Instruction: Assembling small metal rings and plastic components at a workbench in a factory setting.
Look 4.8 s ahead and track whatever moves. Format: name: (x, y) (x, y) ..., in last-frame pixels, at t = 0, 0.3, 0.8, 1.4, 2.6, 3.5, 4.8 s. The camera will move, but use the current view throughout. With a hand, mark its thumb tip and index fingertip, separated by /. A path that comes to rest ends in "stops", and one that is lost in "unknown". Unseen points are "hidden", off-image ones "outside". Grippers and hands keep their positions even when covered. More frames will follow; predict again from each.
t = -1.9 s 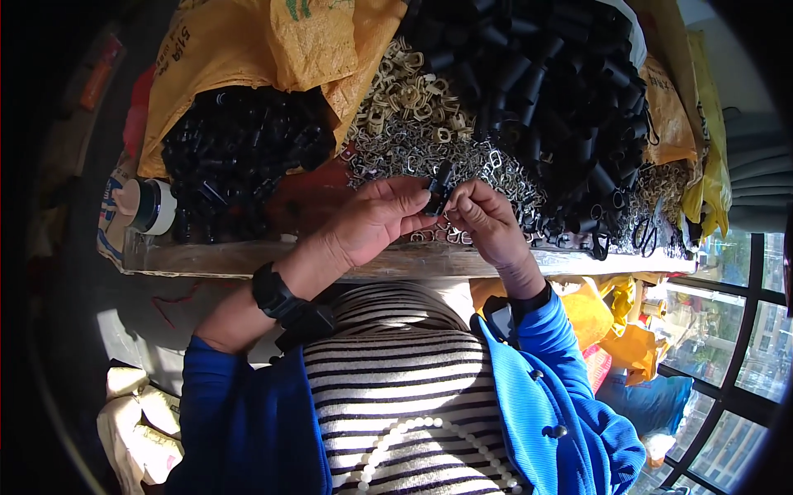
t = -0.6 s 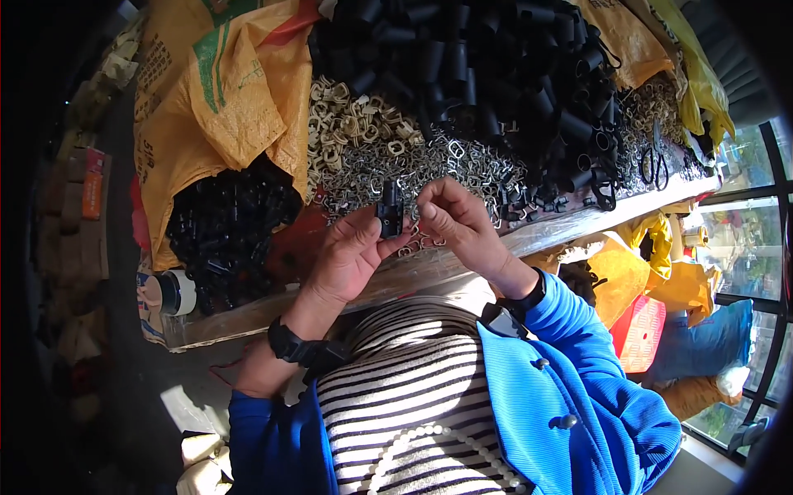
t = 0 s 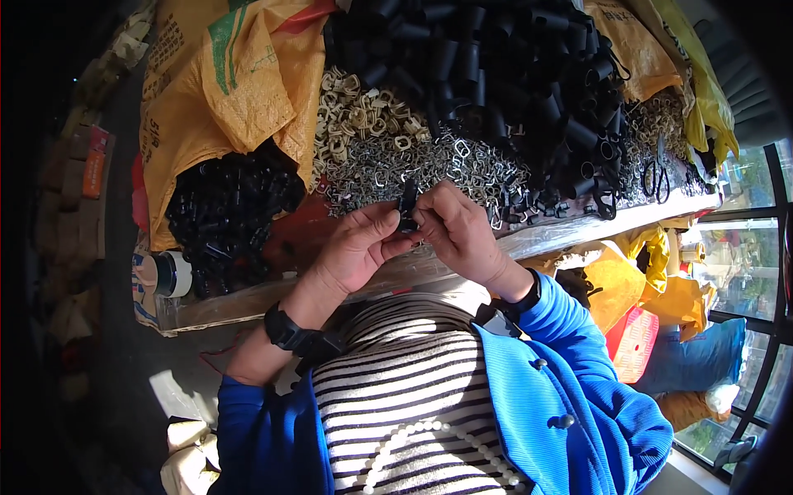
black plastic stem piece: (408, 207) (419, 207) (391, 209) (377, 206) hidden (417, 202) (420, 204)
beige plastic clip: hidden hidden hidden (397, 194) hidden (419, 213) (415, 212)
small black plastic button: hidden hidden hidden hidden (510, 184) (478, 194) hidden
left hand: (388, 212)/(405, 206) (401, 210)/(413, 207) (377, 218)/(390, 212) (360, 214)/(372, 206) unknown
right hand: (421, 214)/(425, 210) (432, 216)/(434, 211) (409, 209)/(414, 210) (408, 182)/(408, 183) (508, 198)/(513, 193) (488, 196)/(481, 179) (578, 144)/(589, 125)

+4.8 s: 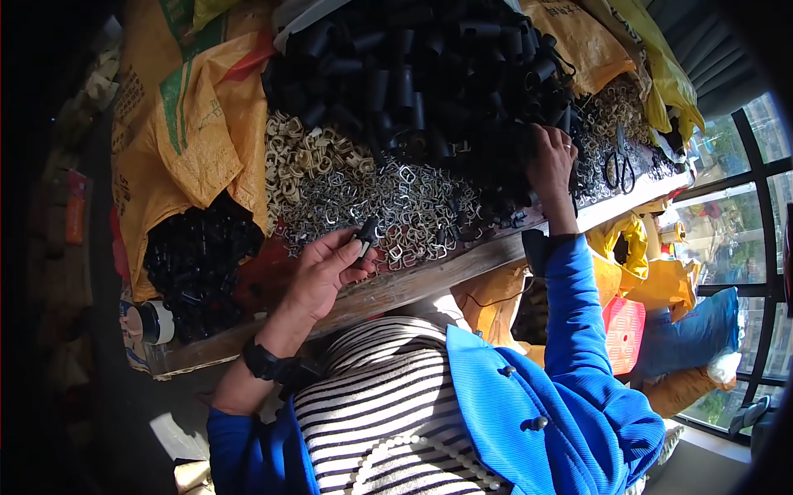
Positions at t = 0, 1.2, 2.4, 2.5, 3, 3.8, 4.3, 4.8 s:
black plastic stem piece: (365, 238) (345, 264) hidden hidden hidden hidden hidden hidden
black plastic tube sleeve: hidden (373, 261) (371, 274) (367, 273) (469, 257) hidden hidden hidden
left hand: (355, 242)/(365, 237) (342, 265)/(351, 256) (354, 281)/(358, 235) (352, 285)/(358, 235) (348, 262)/(342, 228) (242, 299)/(233, 283) (259, 293)/(254, 278) (263, 285)/(260, 271)
right hand: (525, 149)/(533, 127) (364, 288)/(369, 248) (374, 324)/(335, 264) (369, 318)/(335, 259) (460, 259)/(454, 236) (391, 239)/(387, 232) (386, 233)/(386, 228) (393, 226)/(395, 221)

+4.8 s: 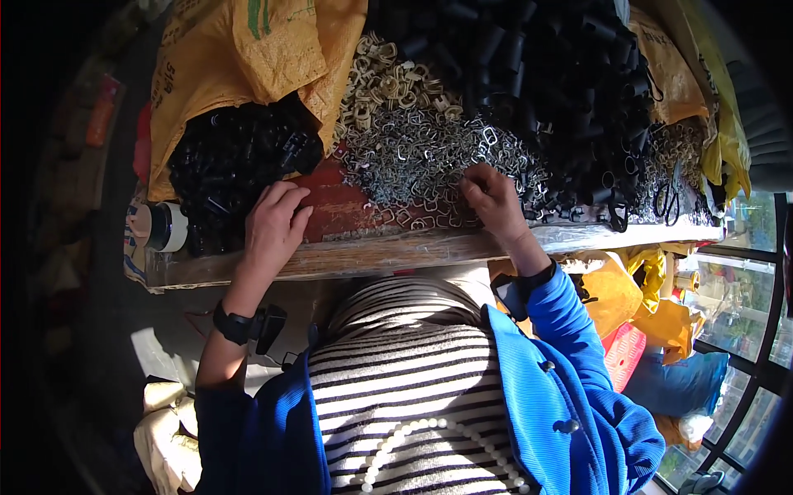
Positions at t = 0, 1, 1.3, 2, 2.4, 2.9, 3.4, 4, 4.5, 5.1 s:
black plastic stem piece: hidden hidden hidden hidden hidden hidden (234, 200) (386, 198) (353, 182) (372, 184)
left hand: (307, 207)/(308, 190) (326, 193)/(321, 174) (285, 222)/(278, 205) (296, 205)/(290, 185) (268, 225)/(265, 204) (270, 238)/(277, 212) (224, 221)/(223, 200) (376, 198)/(388, 180) (373, 189)/(369, 177) (389, 193)/(390, 186)
right hand: (463, 183)/(466, 179) (476, 192)/(477, 188) (445, 195)/(444, 188) (449, 195)/(448, 198) (466, 201)/(464, 203) (455, 207)/(453, 209) (437, 208)/(434, 205) (431, 192)/(431, 195) (390, 187)/(388, 193) (416, 195)/(411, 204)

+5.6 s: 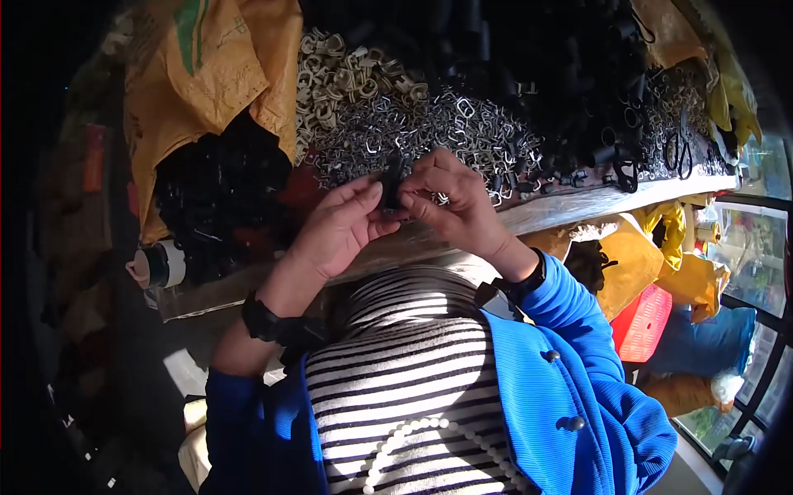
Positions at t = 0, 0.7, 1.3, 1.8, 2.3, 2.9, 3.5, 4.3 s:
black plastic stem piece: (393, 183) (384, 204) (402, 196) (389, 210) (371, 197) (404, 183) (367, 192) (402, 167)
small metal ring: hidden hidden hidden hidden hidden (435, 175) (383, 194) (417, 178)
left hand: (372, 186)/(393, 179) (374, 212)/(390, 202) (385, 193)/(403, 194) (369, 207)/(387, 207) (351, 197)/(368, 193) (380, 187)/(400, 175) (343, 200)/(372, 183) (382, 176)/(395, 168)
right hand: (409, 203)/(409, 194) (395, 223)/(388, 215) (417, 217)/(412, 200) (407, 240)/(397, 215) (459, 157)/(464, 152) (444, 166)/(434, 171) (388, 193)/(384, 186) (426, 184)/(433, 179)

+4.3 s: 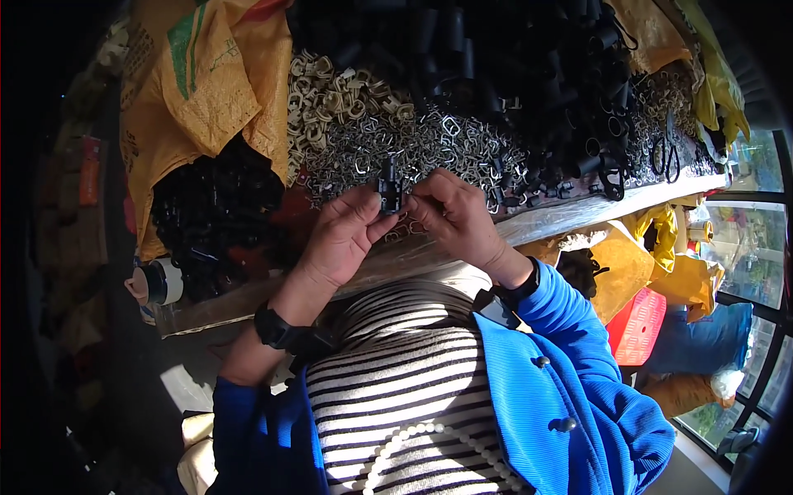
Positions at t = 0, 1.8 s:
black plastic stem piece: (389, 188) (335, 208)
left hand: (370, 197)/(383, 189) (328, 222)/(344, 211)
right hand: (412, 204)/(420, 199) (354, 183)/(355, 169)

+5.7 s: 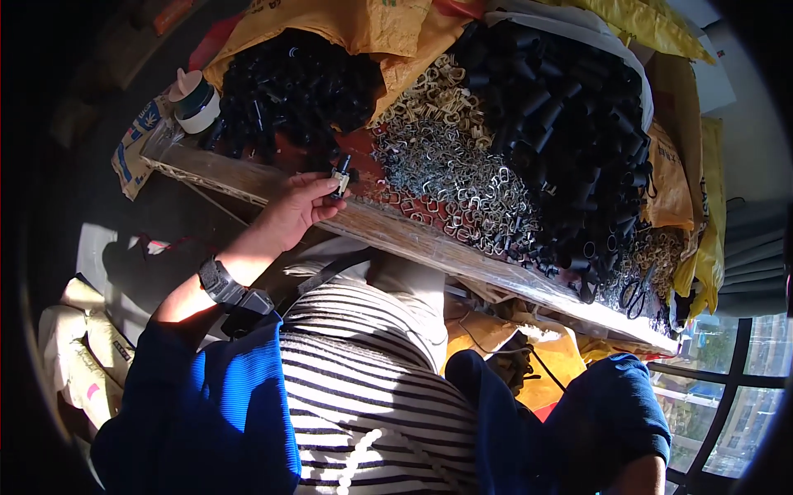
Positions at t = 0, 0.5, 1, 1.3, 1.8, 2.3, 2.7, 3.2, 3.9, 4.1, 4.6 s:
black plastic stem piece: (339, 176) (343, 170) (345, 185) (332, 179) (350, 186) (364, 197) (368, 191) (370, 184) (375, 183) (374, 178) (402, 193)
beige plastic clip: (339, 183) (343, 176) (345, 195) (326, 189) (343, 196) (352, 194) (359, 193) (369, 192) (371, 191) (368, 186) (397, 201)
left hand: (331, 180)/(341, 179) (337, 176)/(345, 178) (340, 199)/(346, 198) (326, 191)/(333, 179) (342, 194)/(351, 168) (370, 216)/(375, 188) (366, 207)/(373, 184) (367, 194)/(375, 179) (365, 194)/(376, 179) (363, 186)/(373, 176) (390, 195)/(400, 187)

